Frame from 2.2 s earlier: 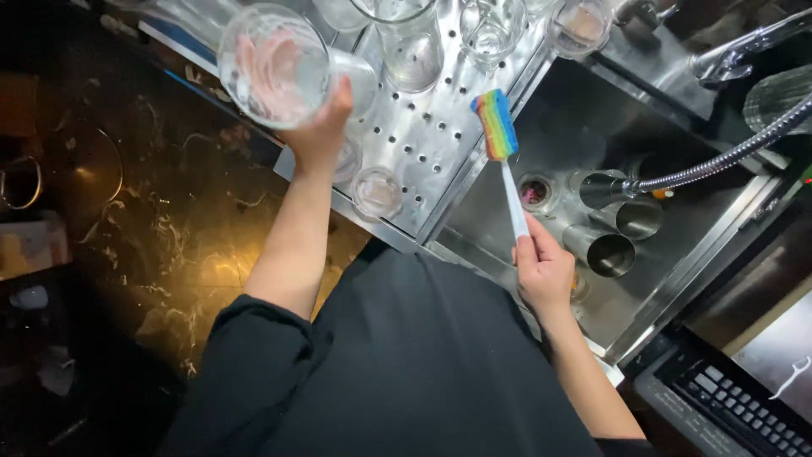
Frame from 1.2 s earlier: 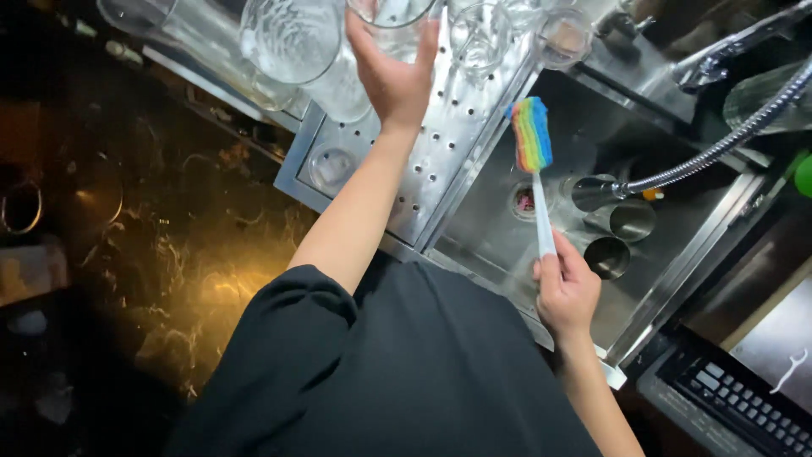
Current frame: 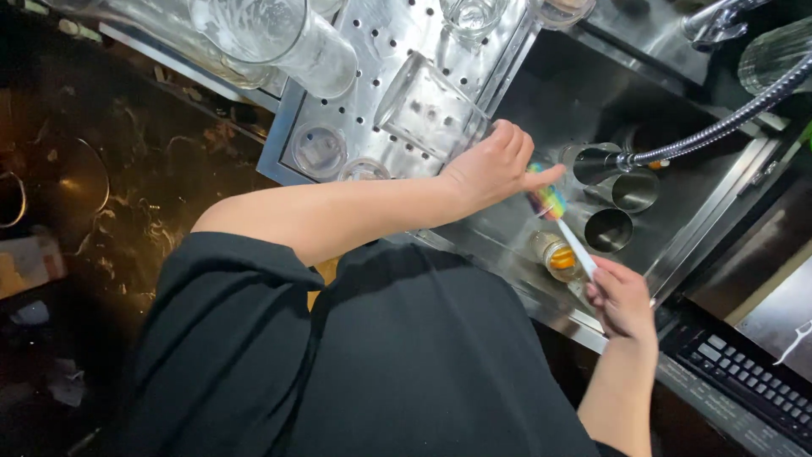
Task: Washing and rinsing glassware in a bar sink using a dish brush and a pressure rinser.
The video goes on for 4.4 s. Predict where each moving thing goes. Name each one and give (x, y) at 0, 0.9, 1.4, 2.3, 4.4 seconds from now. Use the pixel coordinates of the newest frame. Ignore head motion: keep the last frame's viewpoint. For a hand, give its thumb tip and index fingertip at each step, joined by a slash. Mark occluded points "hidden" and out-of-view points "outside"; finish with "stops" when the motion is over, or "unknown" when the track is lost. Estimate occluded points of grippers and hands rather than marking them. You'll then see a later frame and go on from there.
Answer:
rainbow sponge brush with white handle: (563, 228) (452, 117) (430, 128) (512, 206) (740, 208)
tall clear flared glass: (463, 133) (469, 140) (461, 150) (465, 152) (469, 146)
left hand: (513, 166)/(564, 170) (536, 169)/(561, 163) (521, 180)/(531, 163) (516, 178)/(532, 160) (502, 154)/(517, 125)
right hand: (592, 273)/(588, 259) (527, 189)/(527, 195) (521, 195)/(513, 196) (561, 228)/(550, 233) (792, 357)/(769, 344)

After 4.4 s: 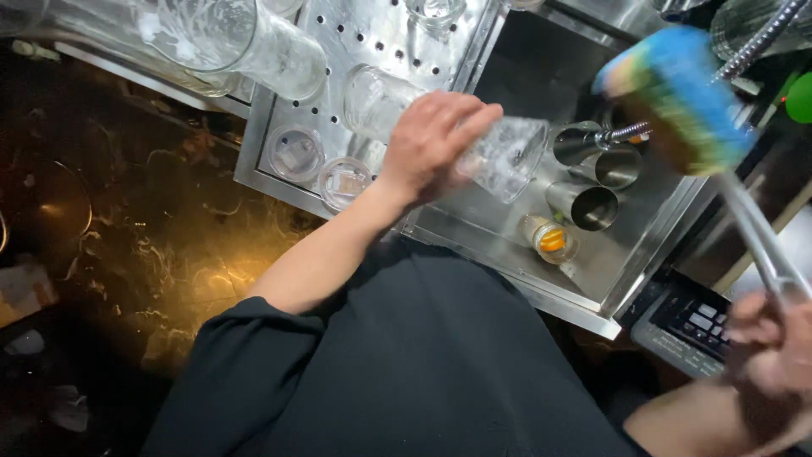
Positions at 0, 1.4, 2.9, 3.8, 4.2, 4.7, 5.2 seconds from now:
rainbow sponge brush with white handle: (723, 175) (473, 122) (479, 98) (462, 126) (462, 119) (469, 89) (463, 110)
tall clear flared glass: (447, 133) (401, 104) (398, 68) (394, 59) (395, 55) (390, 52) (389, 35)
left hand: (480, 139)/(493, 108) (441, 149)/(355, 51) (434, 122)/(376, 30) (442, 106)/(365, 19) (449, 88)/(362, 14) (429, 104)/outside (423, 93)/outside
right hand: (782, 319)/(759, 308) (494, 210)/(478, 201) (475, 204)/(464, 201) (465, 199)/(456, 201) (473, 198)/(462, 197) (478, 184)/(463, 191) (469, 183)/(461, 192)

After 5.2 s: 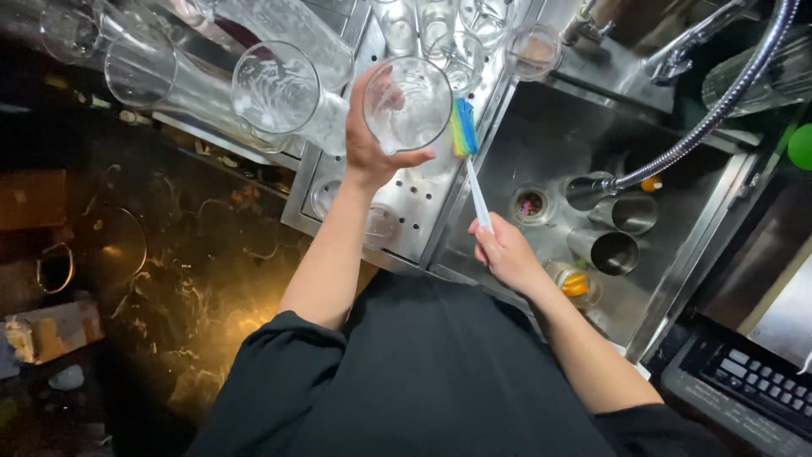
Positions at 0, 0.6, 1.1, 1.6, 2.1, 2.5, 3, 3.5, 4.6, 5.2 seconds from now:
rainbow sponge brush with white handle: (471, 165) (462, 150) (464, 160) (507, 167) (507, 184) (495, 192) (469, 202) (483, 216) (452, 197) (436, 200)
tall clear flared glass: (406, 110) (410, 126) (408, 132) (410, 133) (368, 72) (358, 69) stops
tall clear flared glass: (190, 89) (190, 89) (190, 89) (190, 89) (190, 89) (190, 89) (212, 121) (249, 205) (476, 216) (471, 214)
left hand: (433, 152)/(386, 78) (430, 163)/(418, 94) (451, 172)/(405, 134) (478, 196)/(464, 163) (426, 134)/(411, 108) (394, 153)/(395, 138) (184, 108)/(113, 103) (277, 174)/(230, 168) (514, 236)/(561, 232) (514, 236)/(558, 234)
right hand: (479, 227)/(472, 235) (480, 222)/(468, 231) (476, 225)/(464, 229) (516, 240)/(500, 238) (516, 251)/(502, 253) (507, 256)/(494, 255) (489, 266)/(476, 258) (502, 276)/(490, 260) (529, 267)/(540, 265) (531, 261)/(525, 261)

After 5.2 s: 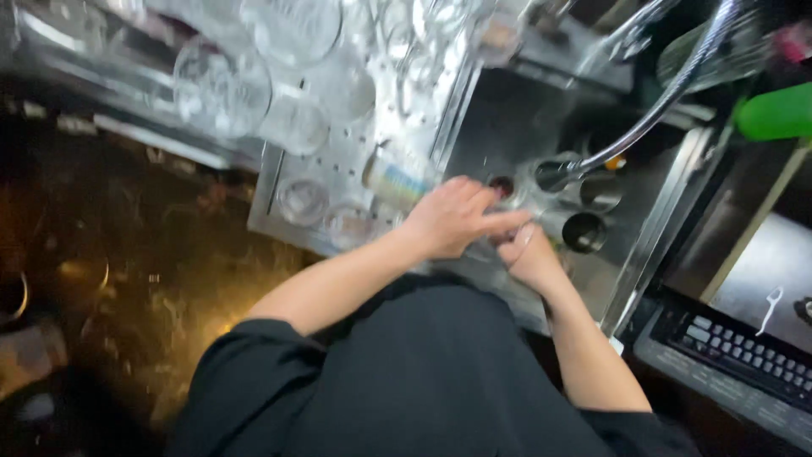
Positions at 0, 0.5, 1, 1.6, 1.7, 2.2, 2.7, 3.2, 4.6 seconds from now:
rainbow sponge brush with white handle: (409, 188) (498, 235) (520, 220) (579, 199) (570, 214) (584, 206) (620, 177) (576, 148) (457, 186)
tall clear flared glass: (444, 201) (449, 194) (443, 182) (438, 177) (438, 176) (437, 174) (435, 165) (422, 156) (394, 193)
left hand: (488, 220)/(530, 215) (471, 225)/(526, 196) (475, 210)/(526, 173) (458, 197)/(495, 160) (465, 211)/(491, 157) (463, 200)/(494, 154) (460, 190)/(478, 126) (451, 172)/(409, 106) (422, 201)/(372, 153)
right hand: (507, 243)/(501, 243) (538, 245)/(533, 248) (591, 248)/(583, 253) (653, 246)/(648, 249) (655, 249)/(646, 252) (681, 252)/(674, 251) (695, 243)/(686, 245) (601, 236)/(589, 229) (505, 235)/(500, 229)

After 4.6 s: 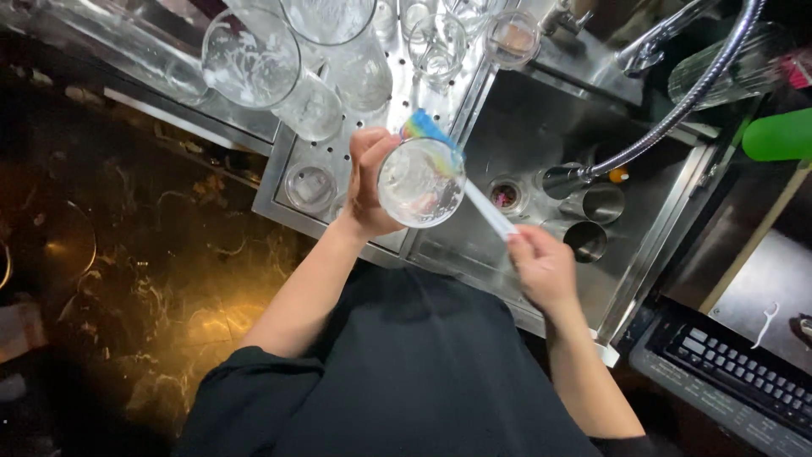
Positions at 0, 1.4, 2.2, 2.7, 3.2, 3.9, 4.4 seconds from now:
rainbow sponge brush with white handle: (467, 185) (443, 182) (446, 173) (450, 174) (454, 164) stops
tall clear flared glass: (414, 182) (376, 137) (388, 125) (388, 125) (381, 104) (395, 125) (392, 127)
left hand: (436, 195)/(393, 142) (421, 159)/(342, 107) (431, 155)/(342, 119) (427, 153)/(335, 86) (419, 145)/(344, 80) (437, 164)/(349, 90) (422, 171)/(363, 114)
right hand: (511, 236)/(507, 231) (474, 240)/(461, 243) (474, 234)/(460, 234) (477, 235)/(463, 234) (476, 233)/(460, 233) (471, 230)/(453, 226) (478, 227)/(463, 224)

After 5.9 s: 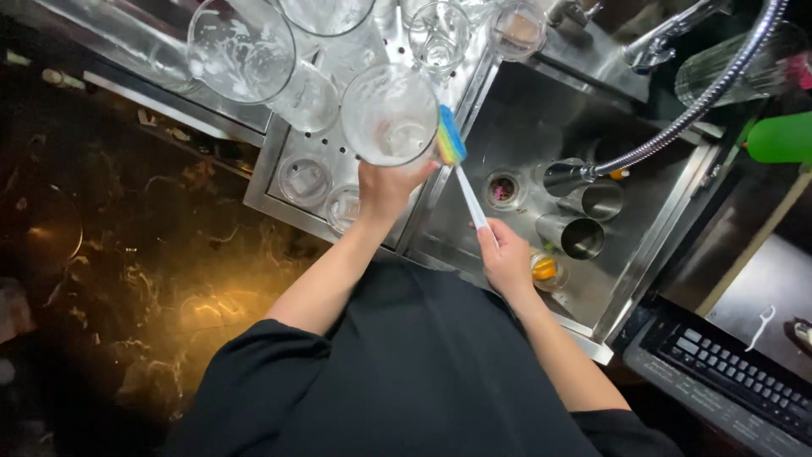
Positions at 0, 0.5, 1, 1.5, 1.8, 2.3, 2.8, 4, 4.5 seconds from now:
rainbow sponge brush with white handle: (459, 171) (500, 165) (507, 183) (540, 216) (565, 248) (504, 247) (413, 171) (496, 220) (540, 255)
tall clear flared glass: (393, 122) (410, 73) stops
tall clear flared glass: (121, 36) (121, 36) (101, 37) (195, 248) (351, 233) (422, 218) (425, 200) (429, 189) (417, 179)
left hand: (441, 160)/(391, 124) (369, 151)/(358, 159) outside (345, 222)/(349, 177) (398, 222)/(444, 182) (466, 227)/(512, 201) (486, 218)/(513, 219) (454, 228)/(510, 196) (445, 191)/(497, 179)
right hand: (482, 229)/(474, 223) (509, 230)/(501, 229) (517, 242)/(506, 233) (588, 267)/(576, 250) (642, 311)/(664, 326) (551, 280)/(540, 267) (494, 241)/(500, 254) (536, 246)/(524, 244) (625, 295)/(614, 301)

